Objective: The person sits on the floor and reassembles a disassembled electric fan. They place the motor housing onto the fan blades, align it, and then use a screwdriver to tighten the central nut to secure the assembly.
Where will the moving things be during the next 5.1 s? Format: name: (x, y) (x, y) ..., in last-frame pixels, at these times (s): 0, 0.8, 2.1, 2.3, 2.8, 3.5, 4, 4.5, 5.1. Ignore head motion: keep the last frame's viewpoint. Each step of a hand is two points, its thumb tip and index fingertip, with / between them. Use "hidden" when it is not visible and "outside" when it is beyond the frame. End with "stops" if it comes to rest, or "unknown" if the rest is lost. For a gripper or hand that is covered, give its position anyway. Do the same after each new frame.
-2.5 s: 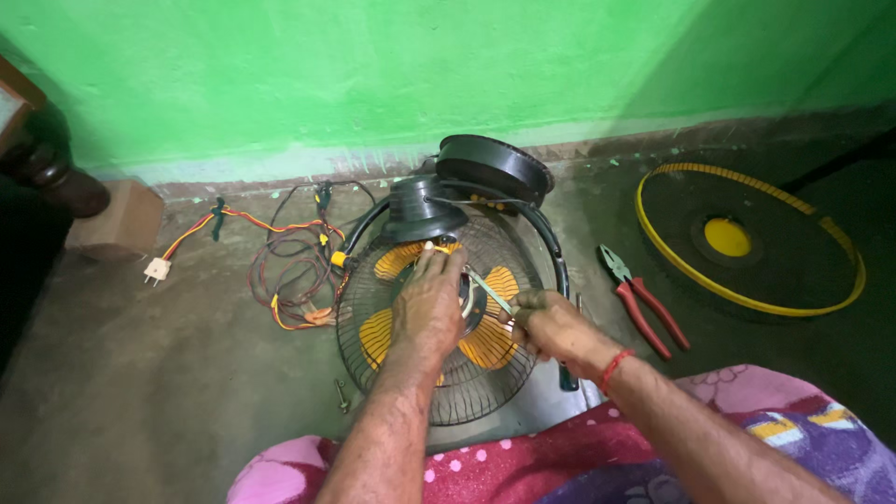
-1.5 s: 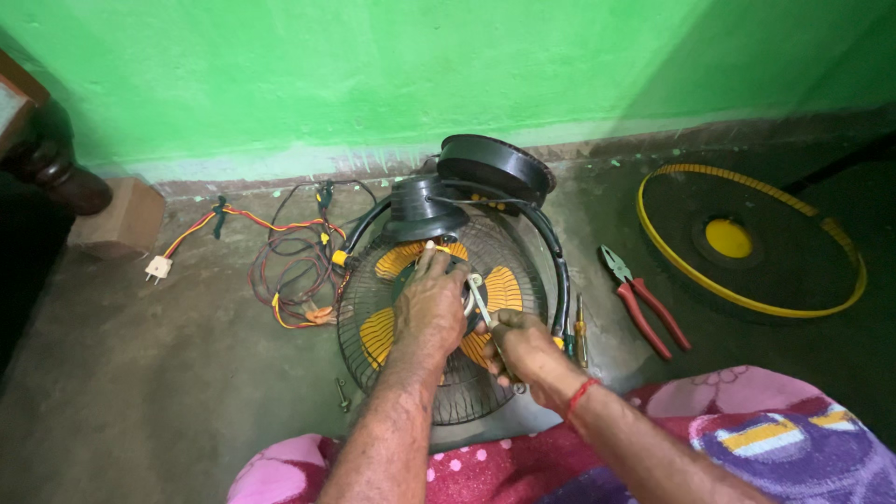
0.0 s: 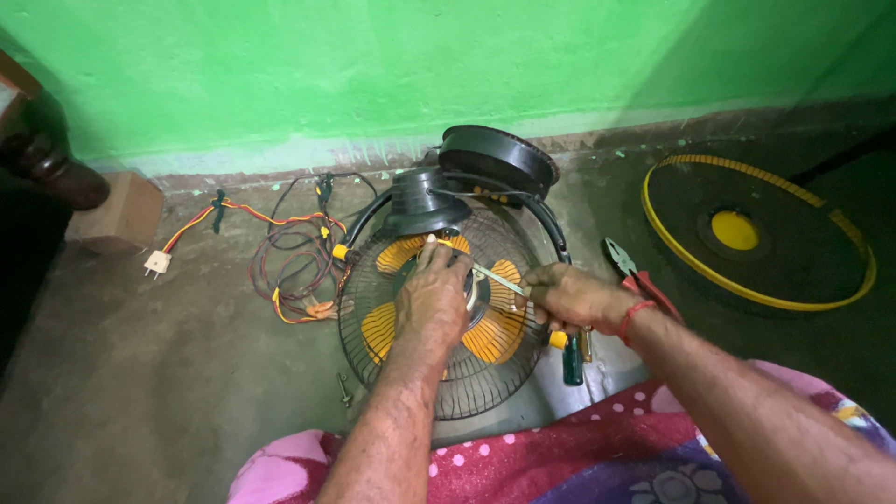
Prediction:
silver ring wrench: (525, 293) (499, 327) (495, 336) (473, 353) (464, 372) (493, 349) (499, 314) (516, 306) (518, 283)
left hand: (461, 299)/(467, 257) (455, 297)/(468, 260) (459, 324)/(431, 287) (461, 326)/(465, 341) (456, 344)/(464, 357) (430, 340)/(437, 337) (420, 337)/(427, 336) (423, 319)/(434, 322) (416, 232)/(386, 216)
right hand: (529, 294)/(520, 299) (498, 320)/(487, 332) (491, 334)/(485, 341) (475, 354)/(467, 360) (463, 376)/(456, 377) (490, 340)/(483, 344) (500, 311)/(490, 310) (516, 309)/(505, 309) (520, 290)/(516, 292)

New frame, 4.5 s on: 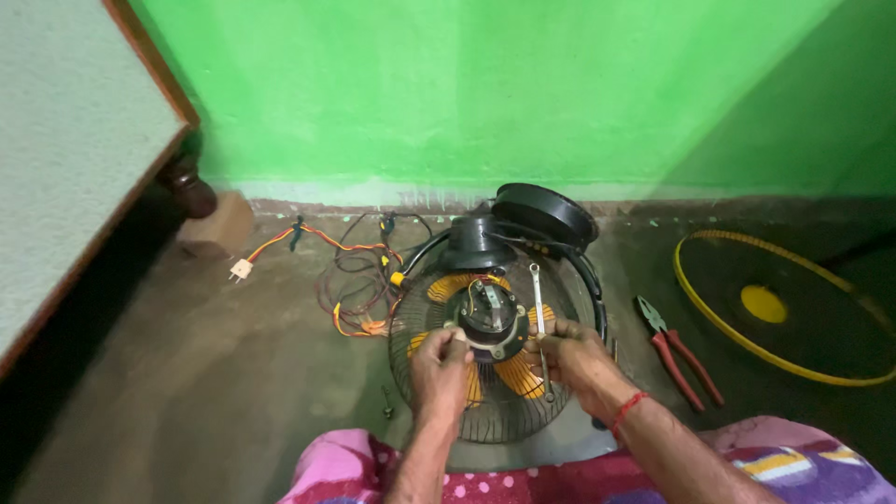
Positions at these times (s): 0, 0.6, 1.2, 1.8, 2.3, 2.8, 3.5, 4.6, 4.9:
silver ring wrench: (542, 330) (543, 317) (542, 328) (567, 318) (612, 345) (606, 361) (590, 311) stops
black vented motor cover: (476, 244) (478, 248) (484, 234) (476, 237) (484, 226) (482, 226) (479, 239) (457, 221) (462, 212)
left hand: (462, 334)/(469, 339) (462, 264)/(437, 249) (489, 248)/(460, 203) (482, 244)/(456, 216) (490, 233)/(461, 201) (492, 242)/(463, 202) (503, 265)/(467, 227) (472, 229)/(424, 183) (475, 217)/(427, 170)
right hand: (540, 337)/(530, 337) (543, 325)/(539, 327) (539, 331)/(537, 331) (568, 327)/(566, 322) (612, 345)/(615, 342) (613, 360)/(615, 357) (515, 269)/(514, 260) (530, 271)/(531, 265) (517, 272)/(511, 253)

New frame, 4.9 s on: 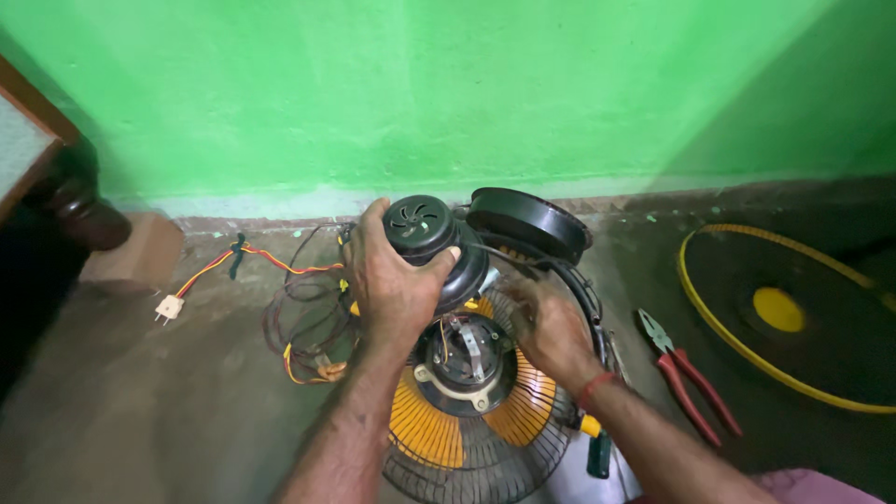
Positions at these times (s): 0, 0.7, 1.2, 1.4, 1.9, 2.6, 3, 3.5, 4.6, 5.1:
black vented motor cover: (434, 251) (426, 248) (425, 268) (429, 270) (434, 278) (459, 305) (459, 307) (459, 304) (467, 304) (471, 309)
small white capacitor: (489, 280) (492, 304) (494, 322) (484, 334) (484, 344) hidden hidden hidden hidden hidden
thin black motor cable: (521, 267) (521, 267) (521, 267) (521, 267) (521, 267) (521, 267) (521, 267) (556, 287) (561, 295) (565, 318)
left hand: (453, 254)/(383, 198) (446, 253)/(379, 198) (448, 271)/(373, 224) (451, 277)/(376, 226) (457, 287)/(384, 235) (478, 322)/(418, 258) (479, 325)/(423, 262) (482, 325)/(425, 263) (495, 343)/(447, 254) (494, 342)/(464, 266)
right hand: (515, 313)/(507, 288) (486, 307)/(482, 266) (501, 333)/(507, 331) (500, 354)/(498, 335) (504, 358)/(495, 326) (505, 361)/(495, 344) (523, 362)/(517, 351) (500, 321)/(503, 302) (512, 329)/(509, 321) (533, 352)/(536, 348)

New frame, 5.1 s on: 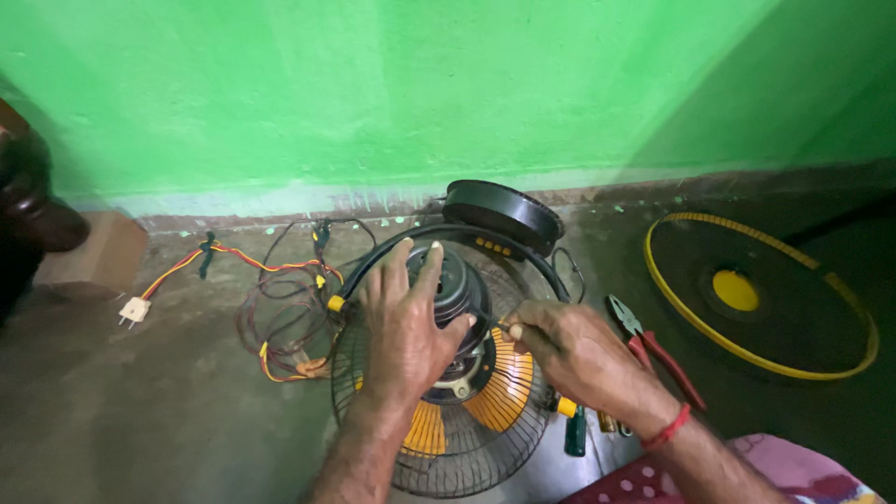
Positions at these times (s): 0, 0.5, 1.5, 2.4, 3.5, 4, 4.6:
black vented motor cover: (447, 291) (446, 291) (444, 294) (442, 296) (452, 324) stops
thin black motor cable: (539, 297) (539, 288) (548, 290) (562, 338) stops
left hand: (470, 323)/(438, 248) (474, 329)/(445, 254) (474, 323)/(395, 238) (470, 311)/(389, 241) (475, 348)/(413, 274) (482, 357)/(418, 282) (475, 355)/(413, 280)
right hand: (510, 330)/(512, 327) (499, 328)/(494, 318) (490, 324)/(485, 334) (472, 370)/(491, 337) (492, 370)/(484, 351) (488, 375)/(494, 335) (491, 373)/(483, 355)

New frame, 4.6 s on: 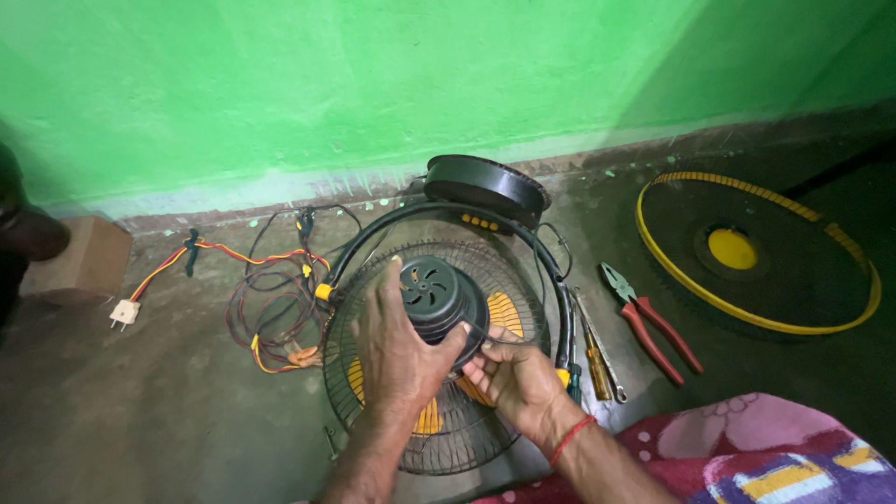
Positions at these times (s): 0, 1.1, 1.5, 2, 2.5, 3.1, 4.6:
black vented motor cover: (440, 307) (440, 307) (446, 311) (447, 312) (440, 307) (414, 284) (402, 261)
left hand: (462, 330)/(392, 259) (464, 335)/(401, 261) (470, 344)/(413, 266) (470, 343)/(411, 267) (462, 333)/(395, 259) (433, 291)/(350, 240) (426, 268)/(334, 222)
right hand: (484, 347)/(475, 330) (482, 348)/(479, 335) (490, 356)/(483, 336) (488, 354)/(495, 312) (489, 341)/(480, 306) (473, 335)/(463, 308) (455, 325)/(458, 300)

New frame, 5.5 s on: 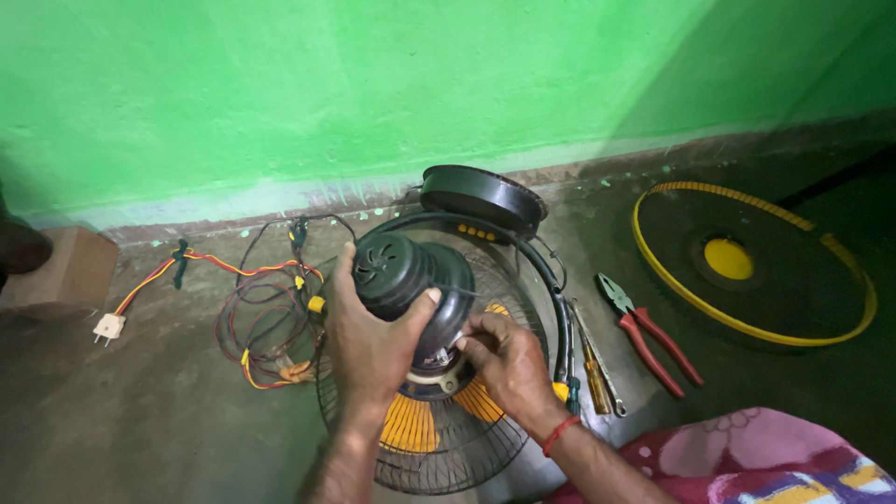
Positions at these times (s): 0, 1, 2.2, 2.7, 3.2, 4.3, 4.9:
black vented motor cover: (410, 287) (434, 305) (433, 309) (437, 310) (446, 317) (437, 318) (433, 320)
left hand: (432, 291)/(345, 243) (458, 332)/(388, 262) (456, 335)/(389, 265) (457, 335)/(392, 263) (465, 347)/(406, 276) (451, 353)/(394, 284) (448, 355)/(389, 291)
right hand: (460, 340)/(457, 326) (483, 343)/(470, 335) (474, 345)/(470, 331) (467, 342)/(469, 341) (483, 356)/(478, 346) (442, 364)/(455, 273) (429, 364)/(459, 277)

